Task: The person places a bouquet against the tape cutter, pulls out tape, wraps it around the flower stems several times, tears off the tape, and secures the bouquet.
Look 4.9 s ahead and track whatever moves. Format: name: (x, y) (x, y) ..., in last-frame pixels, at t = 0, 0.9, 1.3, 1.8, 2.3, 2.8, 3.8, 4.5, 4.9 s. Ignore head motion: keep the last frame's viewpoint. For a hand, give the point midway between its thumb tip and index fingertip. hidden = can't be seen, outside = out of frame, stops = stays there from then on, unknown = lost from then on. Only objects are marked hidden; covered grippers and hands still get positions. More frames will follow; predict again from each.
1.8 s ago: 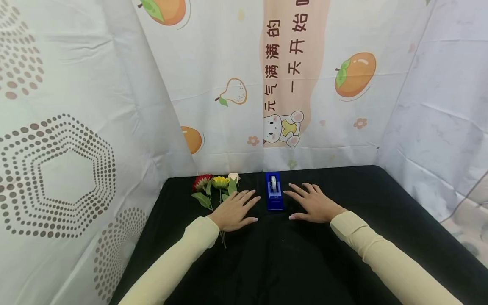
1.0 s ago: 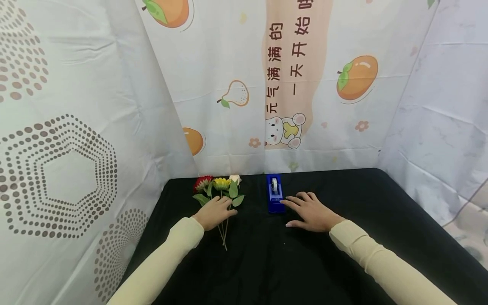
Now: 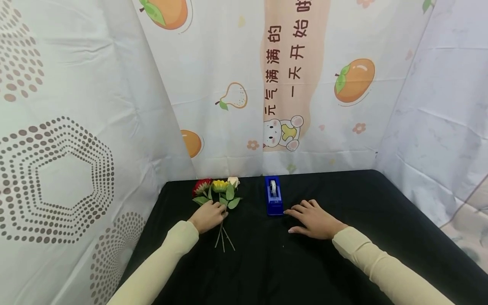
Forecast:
bouquet of red, yellow and cream flowers: (217, 200) (218, 202) (217, 204) (214, 205) (214, 210) (209, 215) (213, 225) (219, 232) (221, 234)
left hand: (225, 218) (227, 223) (228, 225) (235, 221) (239, 223) (240, 226) (251, 239) (256, 242) (260, 245)
right hand: (293, 223) (294, 230) (294, 233) (287, 233) (260, 248) (271, 248) (283, 247) (289, 254) (292, 251)

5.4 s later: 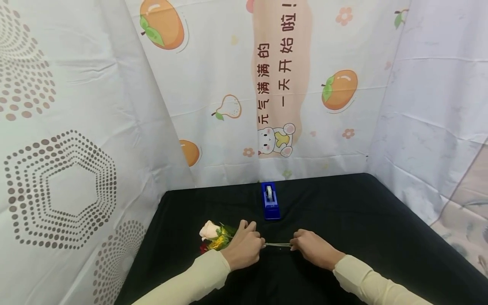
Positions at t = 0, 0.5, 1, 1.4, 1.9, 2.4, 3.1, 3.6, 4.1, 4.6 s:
bouquet of red, yellow and cream flowers: (227, 240) (232, 241) (235, 243) (236, 245) (236, 246) (237, 245) (246, 252) stops
left hand: (265, 249) (270, 252) (271, 255) (272, 257) (273, 256) (272, 256) (271, 221) (270, 210) (273, 209) (274, 208)
right hand: (296, 251) (300, 250) (304, 256) (303, 256) (302, 255) (301, 256) (296, 244) (282, 209) (279, 206) (277, 205)

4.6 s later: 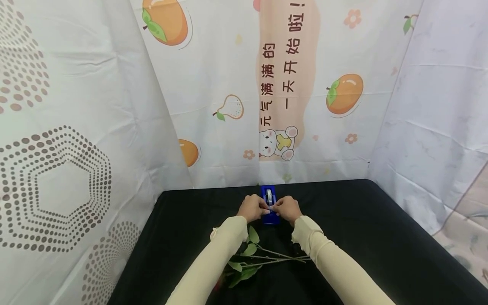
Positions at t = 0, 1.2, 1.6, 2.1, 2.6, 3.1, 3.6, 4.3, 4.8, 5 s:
strip of clear tape: (271, 208) (272, 216) (273, 218) (274, 225) (275, 228) (275, 232) (277, 237) stops
left hand: (274, 213) (273, 212) (273, 211) (273, 211) (273, 211) (273, 211) (273, 211) (275, 229) (277, 266) (277, 265)
right hand: (277, 210) (282, 229) (284, 235) (286, 246) (285, 253) (286, 261) (290, 270) (294, 275) stops

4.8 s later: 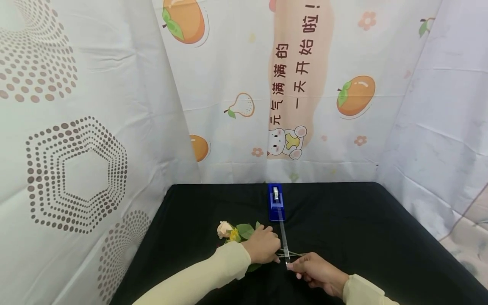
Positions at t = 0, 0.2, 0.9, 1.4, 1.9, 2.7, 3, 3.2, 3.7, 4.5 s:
right hand: (296, 272) (297, 273) (297, 274) (294, 276) (294, 272) (297, 252) (296, 250) (298, 252) (304, 246) (298, 256)

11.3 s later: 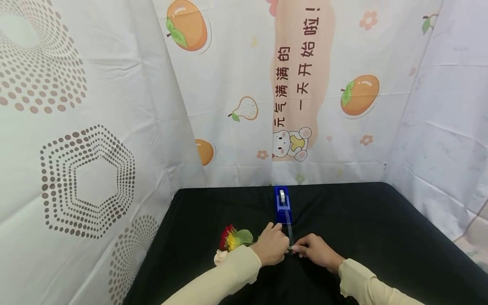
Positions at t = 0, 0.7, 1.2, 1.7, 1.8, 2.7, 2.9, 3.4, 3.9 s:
bouquet of red, yellow and cream flowers: (247, 245) (249, 240) stops
left hand: (289, 254) (292, 251) (293, 247) (289, 247) (288, 248) (287, 245) stops
right hand: (298, 253) (298, 249) (299, 249) (300, 249) (300, 250) (301, 247) (300, 246) (302, 246) (304, 243)

